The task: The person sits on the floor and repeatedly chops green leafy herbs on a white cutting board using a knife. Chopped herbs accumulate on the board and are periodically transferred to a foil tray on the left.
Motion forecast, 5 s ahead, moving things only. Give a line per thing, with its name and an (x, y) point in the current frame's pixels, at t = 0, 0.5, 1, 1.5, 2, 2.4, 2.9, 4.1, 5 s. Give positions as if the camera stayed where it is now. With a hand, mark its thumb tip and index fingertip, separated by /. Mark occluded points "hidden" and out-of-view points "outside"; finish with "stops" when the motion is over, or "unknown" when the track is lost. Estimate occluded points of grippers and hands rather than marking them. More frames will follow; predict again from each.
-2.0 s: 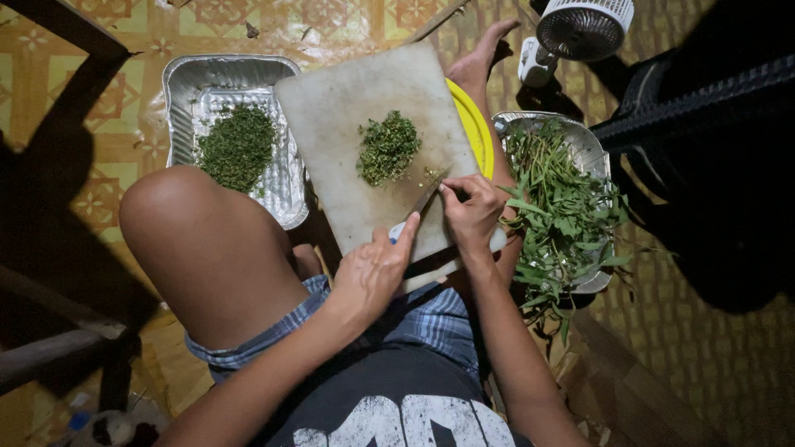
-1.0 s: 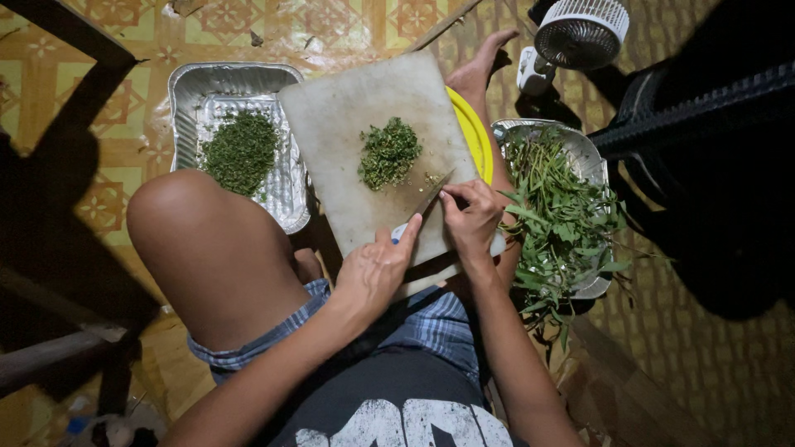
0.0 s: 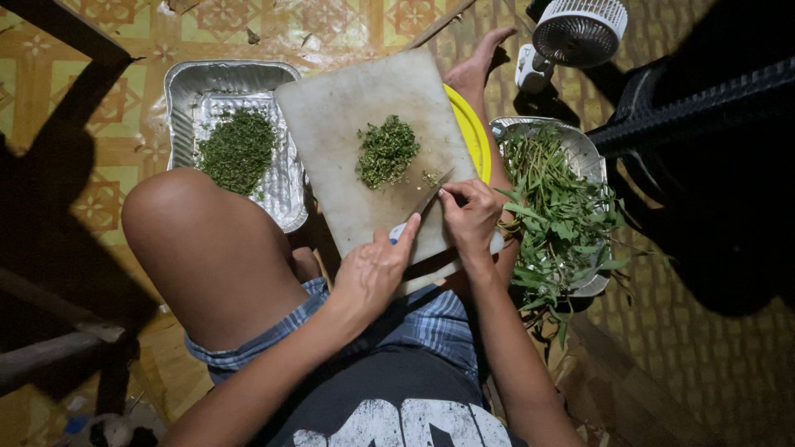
bunch of leafy herb stems: (477, 195) (477, 195) (478, 196) (478, 195) (477, 196) (477, 196) (477, 197) (477, 197) (493, 200)

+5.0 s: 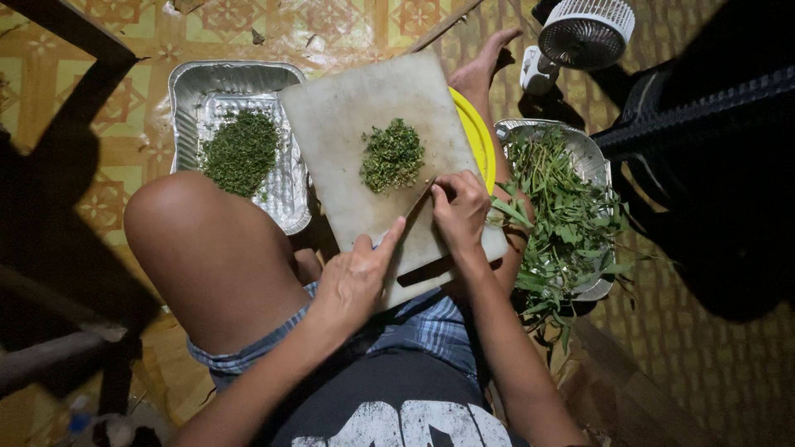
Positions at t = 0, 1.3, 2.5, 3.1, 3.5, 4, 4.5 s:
small knife with blue-white handle: (404, 216) (405, 218) (413, 204) (412, 206) (409, 211) (416, 204) (407, 217)
left hand: (378, 269)/(394, 216) (369, 265)/(395, 218) (380, 247)/(405, 204) (378, 252)/(403, 208) (370, 258)/(399, 212) (383, 247)/(408, 204) (372, 264)/(398, 217)

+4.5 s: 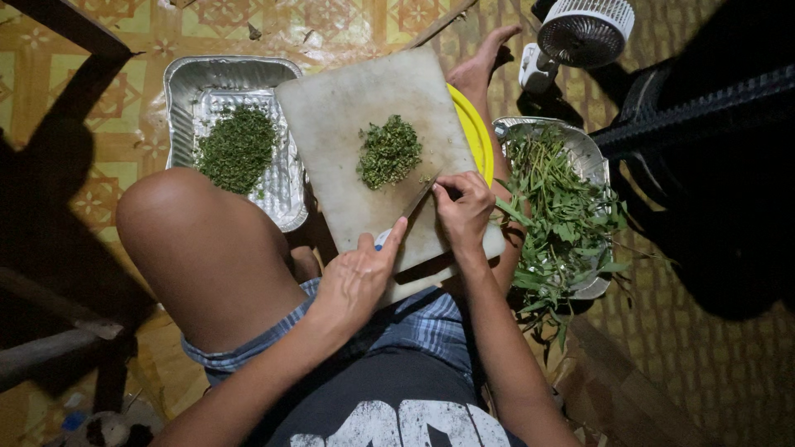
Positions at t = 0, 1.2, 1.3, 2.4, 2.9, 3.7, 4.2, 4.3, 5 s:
left hand: (369, 262)/(396, 215) (381, 245)/(408, 205) (377, 253)/(403, 209) (372, 262)/(399, 216) (380, 250)/(405, 207) (381, 247)/(408, 205) (375, 263)/(401, 216) (380, 257)/(405, 210) (374, 262)/(401, 217)

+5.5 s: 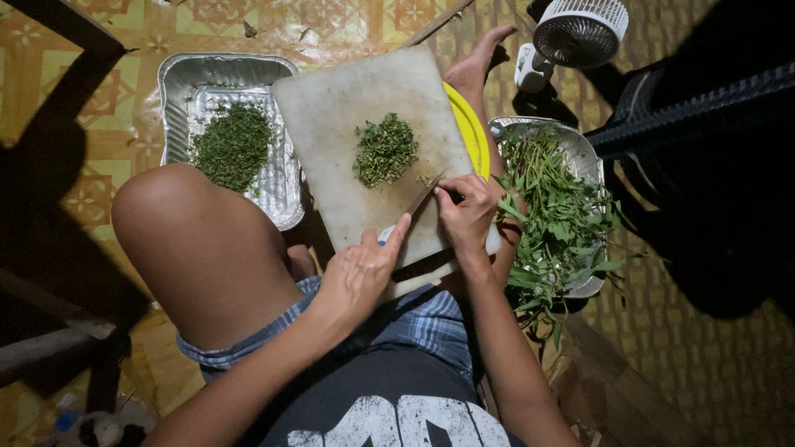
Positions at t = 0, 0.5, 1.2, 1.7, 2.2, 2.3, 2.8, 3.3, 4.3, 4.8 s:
left hand: (368, 258)/(398, 210) (380, 253)/(406, 206) (375, 261)/(401, 215) (373, 265)/(399, 219) (381, 253)/(406, 209) (386, 248)/(411, 207) (378, 257)/(405, 215) (383, 246)/(410, 207) (382, 250)/(410, 209) (377, 264)/(403, 218)

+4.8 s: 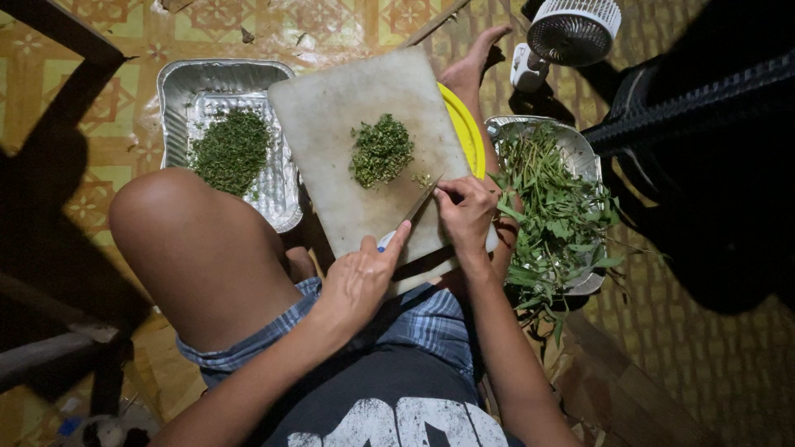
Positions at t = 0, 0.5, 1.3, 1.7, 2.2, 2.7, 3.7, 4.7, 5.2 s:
small knife with blue-white handle: (407, 219) (412, 209) (414, 208) (409, 219) (412, 214) (415, 212) (418, 205) (406, 209) (407, 210)
left hand: (375, 264)/(400, 218) (376, 256)/(402, 210) (378, 254)/(403, 209) (376, 266)/(400, 221) (375, 261)/(401, 215) (382, 256)/(409, 211) (381, 252)/(414, 204) (383, 256)/(401, 208) (367, 255)/(398, 208)

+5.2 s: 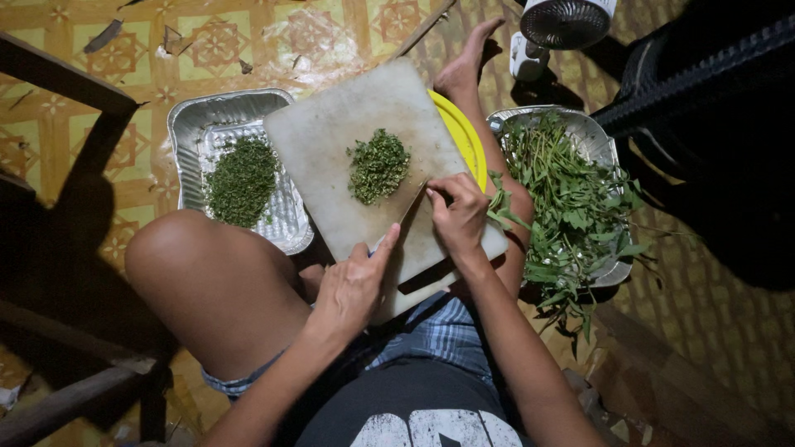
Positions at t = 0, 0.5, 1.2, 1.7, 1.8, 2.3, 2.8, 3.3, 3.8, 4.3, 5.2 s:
small knife with blue-white handle: (399, 221) (401, 214) (405, 210) (400, 215) (398, 217) (404, 206) (401, 217) stops
left hand: (364, 269)/(389, 220) (364, 263)/(392, 215) (370, 257)/(397, 212) (365, 263)/(389, 214) (365, 265)/(389, 216) (371, 252)/(395, 206) (367, 266)/(391, 219) (366, 265)/(390, 216) (370, 264)/(392, 217) (365, 267)/(389, 216) (369, 260)/(395, 213)

